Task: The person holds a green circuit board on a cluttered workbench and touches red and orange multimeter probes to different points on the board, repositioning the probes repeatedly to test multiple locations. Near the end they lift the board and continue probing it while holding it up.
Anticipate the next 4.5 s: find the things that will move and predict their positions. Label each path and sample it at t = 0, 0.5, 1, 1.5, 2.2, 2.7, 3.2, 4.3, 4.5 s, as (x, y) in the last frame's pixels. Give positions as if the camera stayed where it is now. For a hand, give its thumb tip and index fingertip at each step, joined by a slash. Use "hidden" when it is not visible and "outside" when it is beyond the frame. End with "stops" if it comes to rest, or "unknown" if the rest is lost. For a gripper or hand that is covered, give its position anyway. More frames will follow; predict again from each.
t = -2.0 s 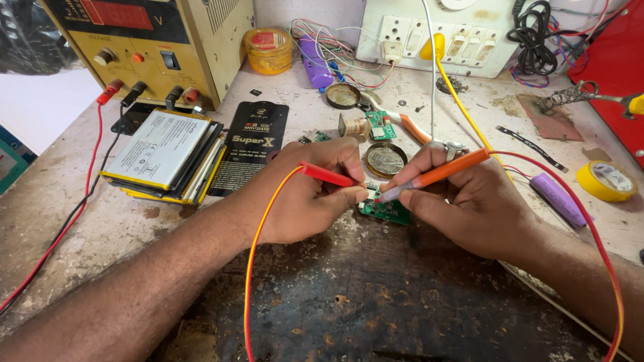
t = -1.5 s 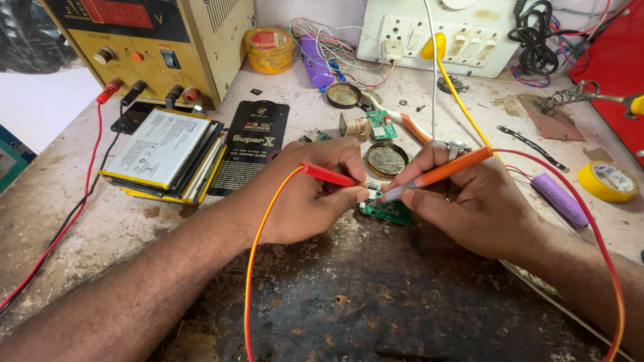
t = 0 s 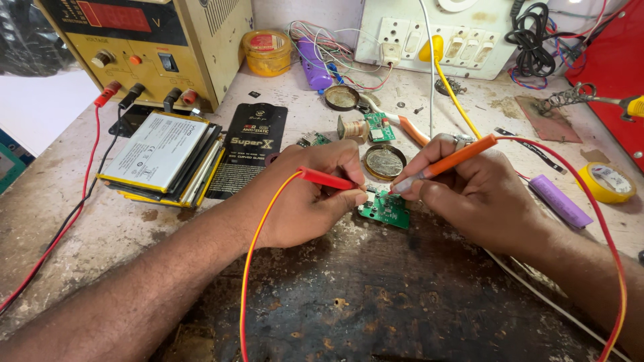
orange test probe with LED: (446, 163) (449, 163) (453, 166) (455, 170) (460, 188) (460, 187) (457, 186) (450, 180) (449, 177)
right hand: (421, 187)/(412, 179) (422, 186)/(408, 185) (423, 187)/(417, 182) (421, 200)/(413, 195) (420, 207)/(421, 200) (421, 206)/(424, 199) (417, 207)/(420, 198) (411, 202)/(418, 196) (411, 200)/(419, 197)

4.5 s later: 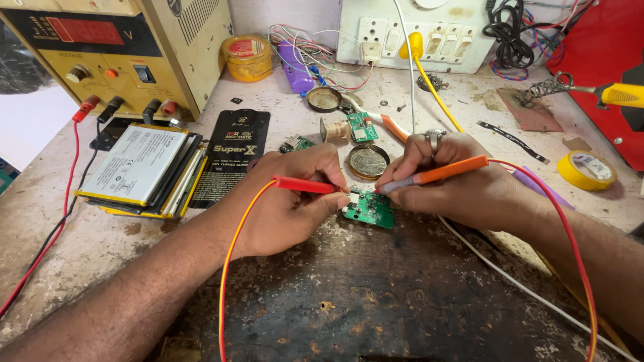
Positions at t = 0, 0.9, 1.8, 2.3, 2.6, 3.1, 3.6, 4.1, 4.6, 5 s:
orange test probe with LED: (435, 174) (437, 172) (431, 164) (419, 145) (416, 141) stops
right hand: (398, 198)/(406, 195) (399, 198)/(419, 197) (398, 195)/(399, 190) (388, 175)/(396, 148) (387, 176)/(395, 146) (386, 175)/(392, 155) (389, 177)/(387, 163) stops

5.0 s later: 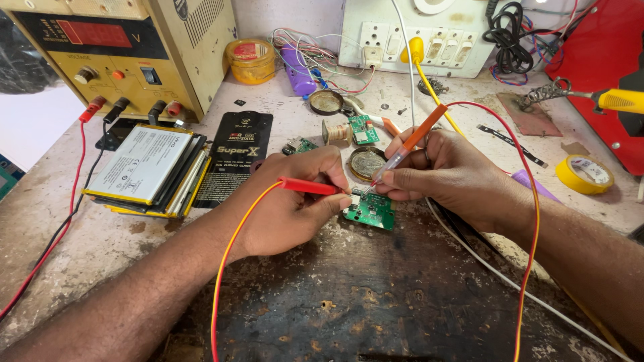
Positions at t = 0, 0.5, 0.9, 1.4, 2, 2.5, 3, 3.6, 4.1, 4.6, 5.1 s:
orange test probe with LED: (413, 140) (413, 139) (413, 139) (416, 147) (414, 153) (412, 153) (408, 149) (409, 148) (415, 154) (417, 158) (416, 164)
right hand: (388, 176)/(385, 164) (389, 176)/(388, 161) (390, 173)/(386, 159) (389, 188)/(387, 172) (386, 192)/(387, 179) (385, 191)/(386, 180) (383, 192)/(384, 182) (384, 189)/(380, 173) (387, 195)/(389, 183) (385, 202)/(386, 190) (381, 208)/(380, 204)

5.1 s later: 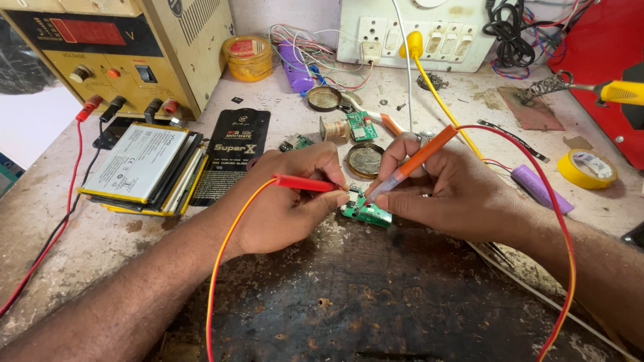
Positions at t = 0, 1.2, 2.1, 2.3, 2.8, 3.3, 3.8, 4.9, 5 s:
red test probe: (306, 183) (306, 183) (315, 182) (318, 181) (324, 181) (325, 181) (325, 181) stops
orange test probe with LED: (416, 161) (423, 152) (417, 137) (414, 133) (401, 132) (395, 131) (394, 131) (411, 133) (411, 133)
left hand: (342, 201)/(335, 189) (343, 201)/(336, 189) (347, 200)/(338, 186) (349, 200)/(338, 185) stops
right hand: (381, 205)/(380, 202) (394, 192)/(397, 181) (399, 172)/(397, 143) (395, 172)/(394, 132) (389, 182)/(380, 142) (387, 181)/(374, 139) (387, 181)/(372, 138) (400, 180)/(385, 152) (403, 183)/(388, 154)

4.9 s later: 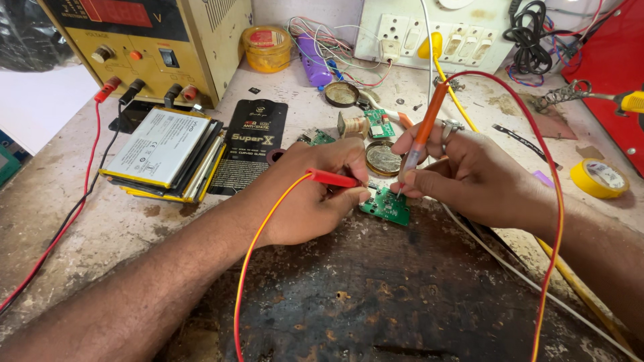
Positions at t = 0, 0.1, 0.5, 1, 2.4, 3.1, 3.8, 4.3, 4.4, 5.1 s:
red test probe: (333, 178) (333, 178) (332, 178) (333, 177) (327, 180) stops
right hand: (411, 180)/(396, 151) (413, 183)/(399, 154) (410, 186)/(394, 156) (415, 188)/(395, 158) (413, 183)/(398, 161) (411, 186)/(396, 171) (409, 181)/(397, 170) (410, 180)/(401, 171) stops

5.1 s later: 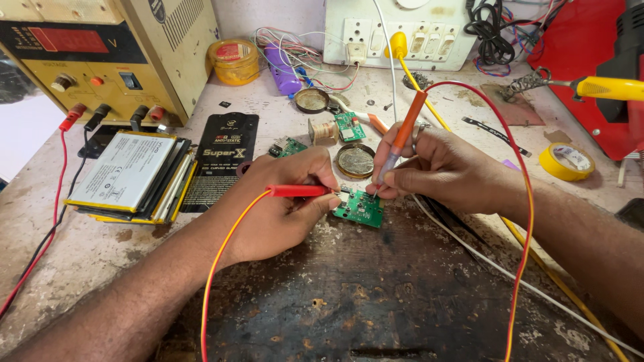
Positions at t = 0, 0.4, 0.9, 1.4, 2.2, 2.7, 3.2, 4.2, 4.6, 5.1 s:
orange test probe with LED: (402, 137) (401, 137) (401, 136) (406, 138) (407, 146) (409, 148) (411, 150) stops
right hand: (387, 177)/(379, 170) (386, 175)/(377, 166) (388, 174)/(378, 166) (392, 185)/(384, 174) (387, 192)/(381, 178) (391, 196)/(384, 180) (392, 196)/(385, 180) (389, 195)/(383, 181) (391, 197)/(386, 181) (394, 196)/(387, 185)

